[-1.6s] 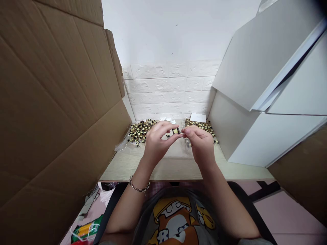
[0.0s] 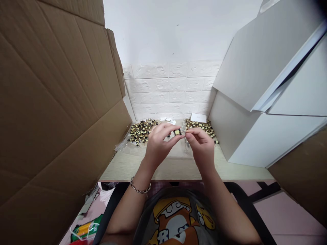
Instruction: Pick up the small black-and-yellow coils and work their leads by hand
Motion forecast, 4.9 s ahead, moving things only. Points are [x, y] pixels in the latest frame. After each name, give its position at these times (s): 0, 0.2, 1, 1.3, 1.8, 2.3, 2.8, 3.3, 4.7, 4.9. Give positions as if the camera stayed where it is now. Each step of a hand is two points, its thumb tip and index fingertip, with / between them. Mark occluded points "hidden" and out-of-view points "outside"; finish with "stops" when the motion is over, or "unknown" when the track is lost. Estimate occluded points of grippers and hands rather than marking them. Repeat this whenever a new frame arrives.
left hand: [182, 136]/[180, 128] [182, 136]/[181, 129] [183, 137]/[181, 129] [183, 137]/[182, 129] [184, 138]/[182, 130] [184, 137]/[183, 129] [183, 136]/[183, 130] [181, 134]/[179, 126] [187, 132]/[185, 124] [187, 131]/[185, 124]
right hand: [187, 134]/[186, 133] [185, 134]/[183, 132] [187, 135]/[186, 137] [186, 135]/[185, 135] [189, 133]/[186, 135] [191, 131]/[189, 134] [185, 132]/[184, 136] [190, 130]/[187, 131] [190, 127]/[188, 125] [190, 127]/[188, 126]

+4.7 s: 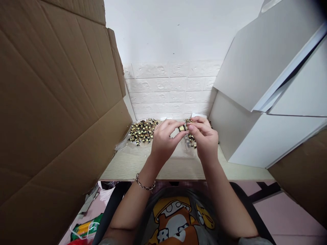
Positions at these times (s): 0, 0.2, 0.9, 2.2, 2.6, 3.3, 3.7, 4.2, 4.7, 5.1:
left hand: [187, 132]/[185, 124] [188, 131]/[186, 124] [184, 132]/[181, 125] [183, 133]/[180, 128] [182, 133]/[181, 129] [183, 128]/[185, 127] [185, 126]/[188, 130] [188, 129]/[192, 131] [187, 133]/[188, 133] [187, 136]/[186, 135]
right hand: [190, 127]/[188, 125] [190, 127]/[188, 126] [187, 124]/[185, 127] [185, 124]/[185, 128] [182, 124]/[183, 129] [186, 131]/[182, 132] [192, 127]/[190, 126] [192, 130]/[188, 131] [188, 132]/[187, 132] [188, 134]/[187, 134]

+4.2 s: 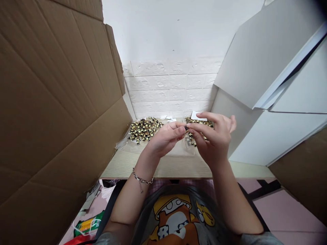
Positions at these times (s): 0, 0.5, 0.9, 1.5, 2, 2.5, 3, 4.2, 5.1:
left hand: [187, 127]/[191, 129] [187, 131]/[188, 132] [186, 134]/[186, 133] [188, 133]/[183, 128] [183, 127]/[183, 126] [184, 127]/[184, 126] stops
right hand: [192, 128]/[188, 129] [188, 130]/[187, 130] [187, 132]/[187, 132] [196, 129]/[193, 128] [191, 126]/[187, 135] [188, 130]/[186, 139] [192, 129]/[189, 140] [189, 134]/[194, 148] [188, 130]/[187, 138]

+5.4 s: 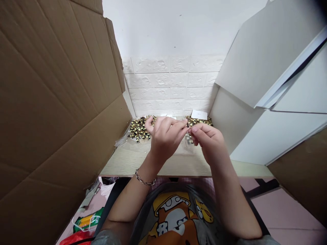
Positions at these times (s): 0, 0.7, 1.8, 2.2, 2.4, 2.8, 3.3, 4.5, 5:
small black-and-yellow coil: [188, 125] [185, 126] [180, 128] [180, 130] [181, 131] [180, 129] [180, 131] [181, 128] [185, 128]
left hand: [187, 127]/[185, 125] [189, 130]/[186, 124] [179, 129]/[181, 128] [180, 130]/[183, 129] [180, 130]/[184, 130] [181, 129]/[184, 131] [179, 131]/[183, 131] [177, 122]/[184, 128] [184, 128]/[189, 128]
right hand: [192, 128]/[191, 135] [194, 128]/[191, 131] [188, 125]/[189, 130] [187, 121]/[186, 125] [185, 121]/[184, 124] [184, 124]/[185, 128] [186, 128]/[187, 133] [192, 127]/[192, 123] [189, 129]/[187, 128]

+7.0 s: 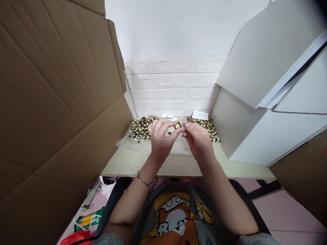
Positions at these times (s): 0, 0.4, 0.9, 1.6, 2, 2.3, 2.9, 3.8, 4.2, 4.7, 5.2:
right hand: [185, 124]/[183, 125] [187, 124]/[185, 128] [188, 124]/[187, 128] [187, 125]/[184, 127] [187, 126]/[185, 130] [190, 126]/[189, 132] [189, 125]/[189, 131] [186, 124]/[186, 129] [184, 123]/[185, 127] [181, 127]/[180, 127] [187, 127]/[186, 127]

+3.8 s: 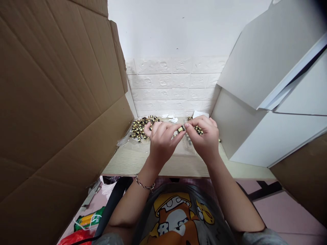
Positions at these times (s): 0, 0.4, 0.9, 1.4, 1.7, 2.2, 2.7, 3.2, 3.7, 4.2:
small black-and-yellow coil: [181, 129] [180, 128] [177, 128] [180, 125] [183, 126] [183, 128] [183, 129] [180, 126] [183, 123] [184, 124]
left hand: [184, 131]/[181, 128] [183, 129]/[180, 127] [180, 128]/[178, 128] [184, 126]/[182, 124] [181, 122]/[185, 124] [184, 126]/[186, 128] [184, 130]/[183, 132] [186, 131]/[181, 126] [182, 127]/[181, 123] [183, 127]/[184, 123]
right hand: [187, 124]/[188, 130] [186, 124]/[186, 127] [182, 127]/[181, 127] [188, 127]/[187, 127] [188, 125]/[188, 124] [187, 128]/[185, 129] [186, 130]/[186, 133] [192, 129]/[189, 129] [193, 123]/[183, 133] [186, 129]/[186, 139]

